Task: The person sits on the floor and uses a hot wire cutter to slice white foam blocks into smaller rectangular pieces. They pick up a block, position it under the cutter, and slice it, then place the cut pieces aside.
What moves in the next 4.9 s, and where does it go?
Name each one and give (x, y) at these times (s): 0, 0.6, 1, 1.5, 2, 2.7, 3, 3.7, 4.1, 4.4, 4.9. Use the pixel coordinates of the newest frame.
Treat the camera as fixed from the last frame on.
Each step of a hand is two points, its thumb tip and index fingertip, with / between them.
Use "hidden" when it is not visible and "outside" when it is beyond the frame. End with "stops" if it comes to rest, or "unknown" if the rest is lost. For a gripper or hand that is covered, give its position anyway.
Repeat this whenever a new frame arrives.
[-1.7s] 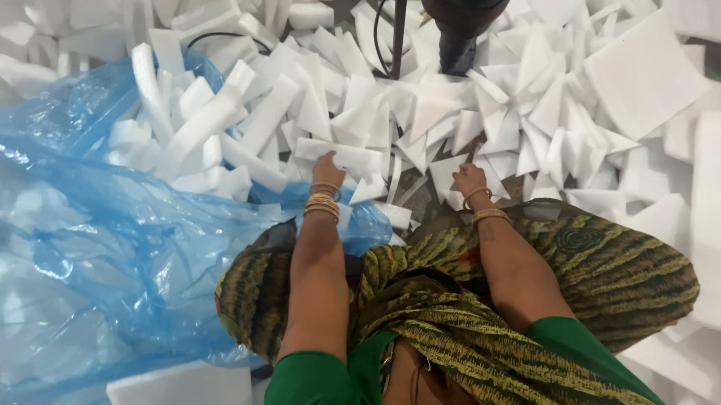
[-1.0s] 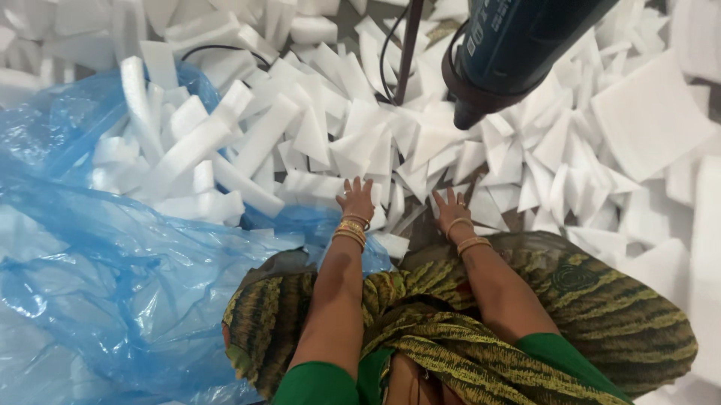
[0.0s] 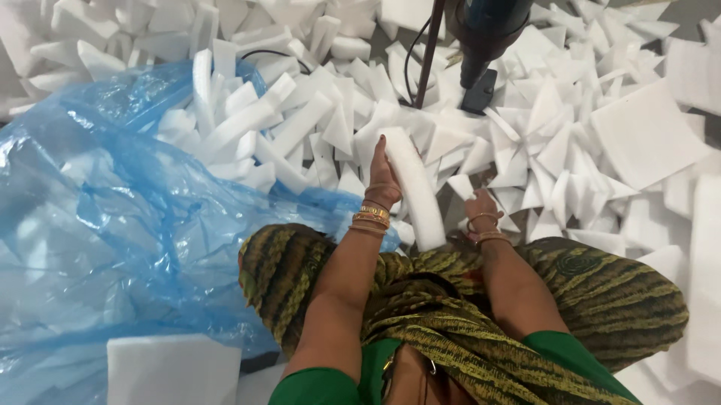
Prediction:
long white foam strip: (416, 188) (418, 193) (414, 202) (413, 204) (413, 203) (417, 204) (430, 195) (457, 155) (437, 204) (426, 221) (419, 214)
white foam triangle: (463, 188) (457, 145) (434, 168) (439, 175) (437, 178) (440, 179) (452, 169) (480, 124) (461, 172) (447, 187) (439, 186)
left hand: (383, 137)/(406, 138) (390, 151)/(393, 137) (403, 143)/(405, 131) (410, 148)/(409, 133) (403, 147)/(410, 139) (409, 149)/(412, 136) (414, 137)/(429, 132) (441, 85)/(462, 88) (424, 141)/(432, 126) (408, 153)/(414, 136) (404, 151)/(404, 131)
right hand: (469, 201)/(474, 191) (489, 158)/(490, 154) (454, 179)/(451, 162) (448, 177)/(440, 155) (446, 181)/(439, 153) (450, 181)/(440, 157) (456, 171)/(450, 147) (489, 122)/(482, 100) (470, 175)/(462, 147) (455, 189)/(445, 161) (445, 187)/(441, 157)

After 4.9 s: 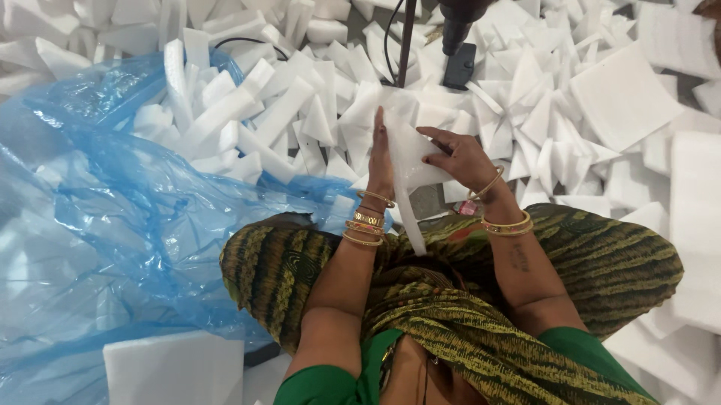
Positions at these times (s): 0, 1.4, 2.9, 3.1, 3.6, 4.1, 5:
long white foam strip: (402, 191) (394, 158) (395, 174) (394, 174) (396, 174) (390, 173) (403, 180)
white foam triangle: (419, 161) (421, 174) (419, 191) (419, 192) (420, 193) (413, 191) (418, 206)
white foam triangle: hidden (451, 181) (448, 189) (452, 190) (457, 184) (447, 123) (411, 158)
left hand: (382, 129)/(381, 109) (393, 130)/(384, 119) (394, 144)/(388, 138) (393, 144)/(386, 139) (398, 146)/(395, 140) (391, 146)/(384, 140) (399, 151)/(401, 138)
right hand: (425, 162)/(418, 131) (445, 207)/(437, 186) (451, 218)/(434, 199) (439, 206)/(447, 193) (459, 187)/(464, 183) (458, 138)/(465, 127) (412, 176)/(419, 135)

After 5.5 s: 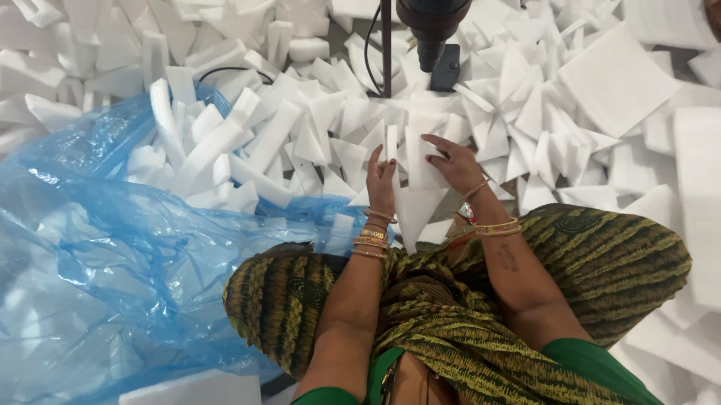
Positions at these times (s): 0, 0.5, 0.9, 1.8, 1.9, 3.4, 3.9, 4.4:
long white foam strip: (395, 187) (406, 195) (407, 192) (420, 154) (420, 174) (411, 208) (467, 160) (476, 171)
white foam triangle: (418, 209) (430, 212) (432, 209) (447, 172) (447, 187) (419, 157) (453, 135) (456, 157)
white foam triangle: (424, 163) (426, 167) (426, 164) (442, 122) (440, 141) hidden hidden hidden
left hand: (393, 164)/(383, 148) (403, 164)/(397, 147) (405, 161)/(403, 146) (409, 117)/(410, 98) (406, 139)/(405, 119) (408, 164)/(443, 159) (414, 150)/(425, 146) (454, 177)/(447, 136)
right hand: (427, 159)/(424, 136) (429, 162)/(426, 140) (430, 160)/(426, 138) (444, 111)/(438, 89) (436, 129)/(430, 106) (462, 145)/(448, 127) (533, 132)/(536, 127) (508, 140)/(518, 125)

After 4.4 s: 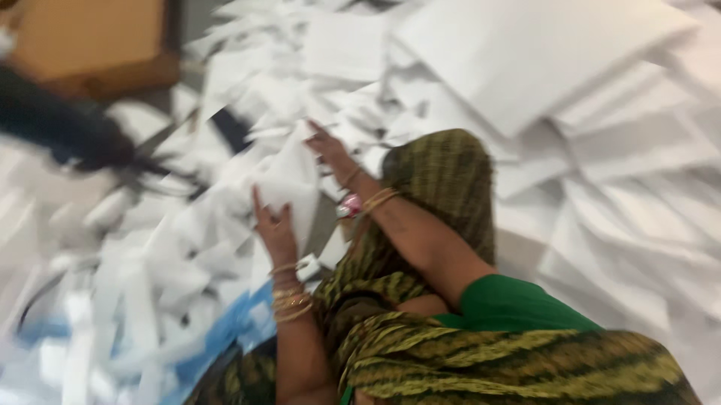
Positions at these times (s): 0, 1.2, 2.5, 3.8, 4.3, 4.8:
long white foam strip: (306, 186) (322, 198) (297, 208) (252, 196) (217, 197) (287, 204)
white foam triangle: (282, 189) (301, 214) (273, 224) (241, 217) (207, 229) (260, 221)
left hand: (290, 208)/(254, 184) (294, 213)/(267, 187) (266, 222)/(235, 200) (256, 228)/(215, 201) (212, 231)/(195, 217) (255, 228)/(215, 202)
right hand: (308, 143)/(307, 124) (284, 170)/(273, 172) (244, 190)/(221, 185) (265, 213)/(239, 186) (258, 227)/(235, 236) (257, 177)/(244, 169)

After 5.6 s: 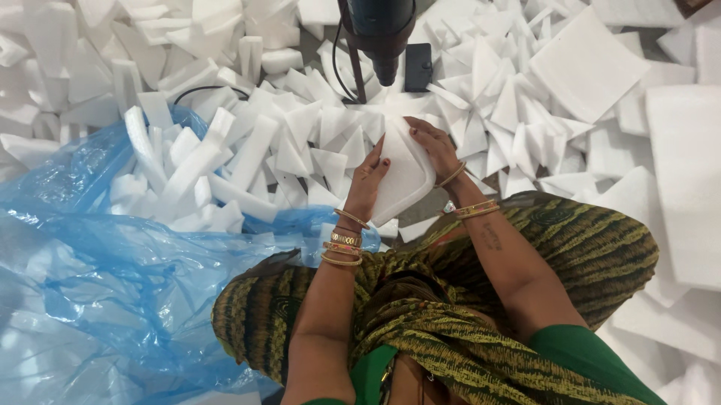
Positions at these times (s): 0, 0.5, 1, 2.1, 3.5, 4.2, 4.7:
long white foam strip: (430, 178) (413, 128) (416, 143) (428, 200) (409, 144) (414, 156) (404, 149)
white foam triangle: (400, 174) (382, 134) (386, 144) (398, 196) (401, 129) (403, 131) (400, 136)
left hand: (389, 160)/(386, 136) (366, 110)/(366, 91) (371, 127)/(371, 107) (390, 175)/(390, 158) (379, 173)/(355, 130) (381, 176)/(351, 127) (379, 167)/(338, 125)
right hand: (414, 132)/(401, 123) (395, 91)/(382, 84) (394, 108)/(385, 88) (404, 151)/(390, 137) (454, 122)/(456, 97) (454, 130)/(452, 110) (438, 144)/(439, 109)

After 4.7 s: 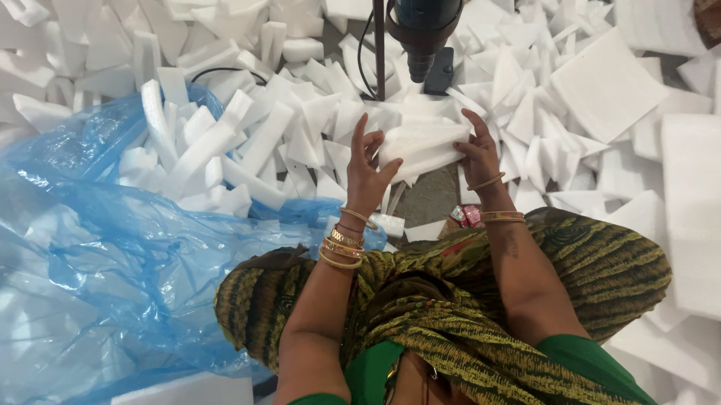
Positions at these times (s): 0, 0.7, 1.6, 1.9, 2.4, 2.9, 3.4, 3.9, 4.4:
long white foam strip: (425, 149) (428, 129) (414, 145) (397, 150) (388, 156) (390, 153) (401, 165) (432, 163) (419, 146)
white foam triangle: (422, 135) (431, 116) (414, 131) (396, 139) (387, 145) (388, 142) (396, 154) hidden hidden
white foam triangle: (427, 163) (424, 141) (415, 158) (399, 161) (390, 167) (392, 164) (403, 179) (409, 161) (397, 136)
left hand: (400, 164)/(364, 116) (400, 108)/(380, 93) (373, 140)/(368, 125) (338, 145)/(341, 130) (331, 148)/(339, 138) (331, 148)/(344, 139) (357, 169)/(368, 170) (370, 160)/(383, 160) (356, 139)/(372, 142)
right hand: (457, 147)/(462, 113) (466, 126)/(457, 121) (452, 135)/(451, 128) (449, 135)/(434, 120) (432, 151)/(419, 131) (435, 142)/(419, 130) (435, 137)/(426, 122) (449, 105)/(437, 109) (430, 68)/(413, 72)

